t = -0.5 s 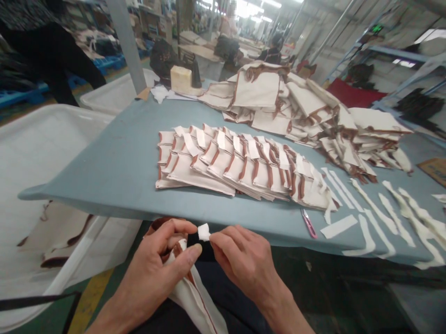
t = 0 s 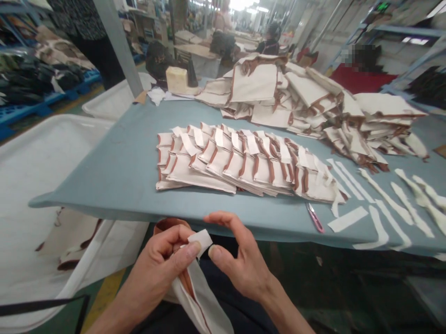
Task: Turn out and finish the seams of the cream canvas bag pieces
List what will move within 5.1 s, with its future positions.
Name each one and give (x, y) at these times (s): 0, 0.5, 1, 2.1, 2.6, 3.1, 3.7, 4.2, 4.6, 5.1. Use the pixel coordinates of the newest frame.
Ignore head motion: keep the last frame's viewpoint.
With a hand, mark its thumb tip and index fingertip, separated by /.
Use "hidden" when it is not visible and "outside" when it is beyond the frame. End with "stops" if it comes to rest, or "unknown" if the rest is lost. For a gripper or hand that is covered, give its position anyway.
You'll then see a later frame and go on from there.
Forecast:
cream canvas bag with brown lining: (192, 288) (189, 284) (177, 287) (186, 285) (186, 280) (177, 279) (174, 288) (175, 293) (172, 294) (185, 292)
white fabric strip: (200, 242) (208, 248) (207, 285) (208, 271) (208, 264) (201, 302) (201, 312) (200, 319) (189, 324) outside
left hand: (201, 241)/(194, 255) (184, 243)/(178, 255) (182, 268)/(180, 287) (194, 262)/(197, 280) (196, 262)/(197, 271) (190, 267)/(189, 285) (190, 277)/(190, 292) (189, 280)/(185, 295) (189, 271)/(191, 285) (178, 278)/(186, 294)
right hand: (206, 248)/(207, 224) (207, 234)/(208, 246) (197, 265)/(204, 277) (197, 265)/(206, 275) (194, 260)/(204, 264) (184, 272)/(199, 271) (191, 276)/(200, 281) (188, 277)/(194, 284) (208, 257)/(208, 242) (174, 300)/(207, 289)

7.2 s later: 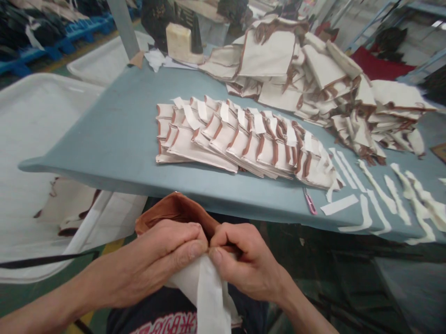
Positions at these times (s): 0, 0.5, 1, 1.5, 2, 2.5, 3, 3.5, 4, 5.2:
cream canvas bag with brown lining: (192, 260) (198, 267) (203, 264) (197, 265) (183, 262) (170, 254) (143, 249) (156, 236) outside hidden
white fabric strip: (209, 297) (197, 305) (201, 310) (205, 308) (199, 280) (183, 281) (168, 241) (173, 222) outside hidden
cream canvas bag with brown lining: (175, 159) (175, 159) (175, 159) (175, 159) (175, 159) (175, 159) (175, 159) (175, 159) (175, 159) (144, 130)
left hand: (200, 245)/(192, 268) (199, 259)/(169, 266) (210, 260)/(181, 272) (201, 273)/(179, 286) (204, 260)/(181, 270) (182, 239)/(153, 251) (150, 208)/(123, 232) (153, 192)/(137, 219) outside (120, 107)/(129, 112)
right hand: (210, 254)/(222, 266) (205, 261)/(207, 278) (211, 259)/(213, 272) (201, 263)/(223, 264) (206, 233)/(221, 246) (182, 218)/(200, 228) (176, 199)/(176, 198) (176, 223)/(177, 229) (217, 209)/(212, 215) (201, 154)/(203, 163)

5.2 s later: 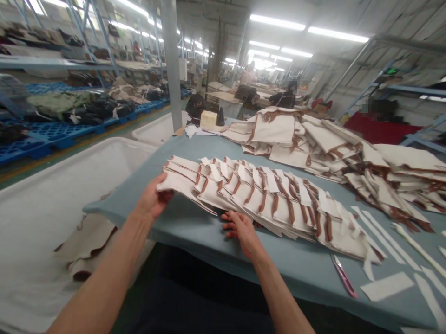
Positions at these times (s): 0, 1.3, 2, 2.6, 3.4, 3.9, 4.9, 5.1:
cream canvas bag with brown lining: (185, 188) (306, 332) (229, 288) (227, 312) (240, 328) (238, 333) (236, 329) (237, 328)
left hand: (171, 170)/(175, 172) (265, 305)/(267, 300) (230, 278)/(232, 295) (221, 313)/outside (233, 306)/(231, 327) (232, 309)/(230, 328) (232, 308)/(233, 328) (232, 311)/(233, 330)
right hand: (225, 209)/(224, 216) outside (236, 302)/(235, 309) (224, 317)/(236, 321) (231, 317)/(240, 320) (234, 312)/(241, 323) (236, 304)/(237, 313) (233, 306)/(238, 312)

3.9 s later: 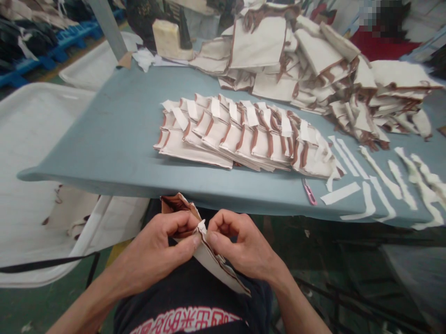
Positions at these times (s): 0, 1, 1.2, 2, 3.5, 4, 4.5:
cream canvas bag with brown lining: (206, 249) (206, 246) (206, 245) (204, 247) (192, 233) (182, 232) (182, 225)
left hand: (201, 233)/(202, 246) (202, 232)/(205, 246) (201, 235)/(205, 247) (201, 230)/(204, 249) (202, 220)/(198, 237) (199, 229)/(192, 243) (196, 215)/(190, 231)
right hand: (203, 235)/(211, 241) (206, 229)/(209, 235) (203, 231)/(209, 234) (204, 232)/(209, 237) (205, 231)/(210, 236) (205, 239)/(207, 243) (197, 233)/(201, 236)

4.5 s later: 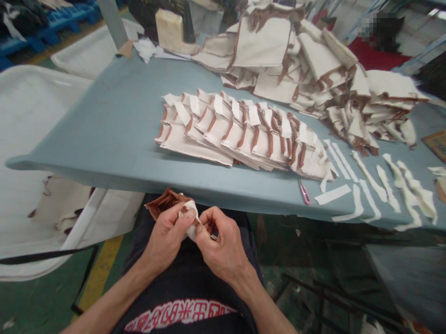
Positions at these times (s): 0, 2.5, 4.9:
cream canvas bag with brown lining: (183, 219) (241, 230) hidden
left hand: (197, 210)/(190, 226) (250, 207)/(236, 224) unknown
right hand: (197, 227)/(201, 231) (245, 235)/(246, 245) (336, 186)/(343, 187)

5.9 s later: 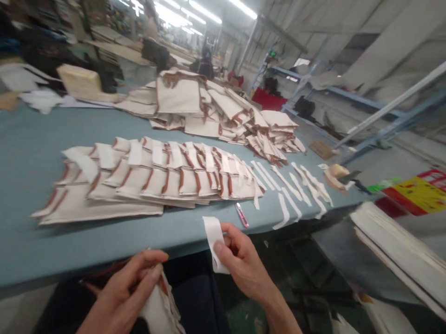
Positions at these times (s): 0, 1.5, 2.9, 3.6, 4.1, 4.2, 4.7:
cream canvas bag with brown lining: (150, 302) outside outside outside outside outside outside
white fabric strip: (216, 244) hidden outside outside outside outside outside
left hand: (160, 267)/(163, 262) (102, 323)/outside outside outside outside (78, 333)/outside outside
right hand: (209, 243)/(205, 240) (77, 321)/outside outside (91, 328)/outside (92, 328)/outside (91, 330)/outside (88, 329)/outside

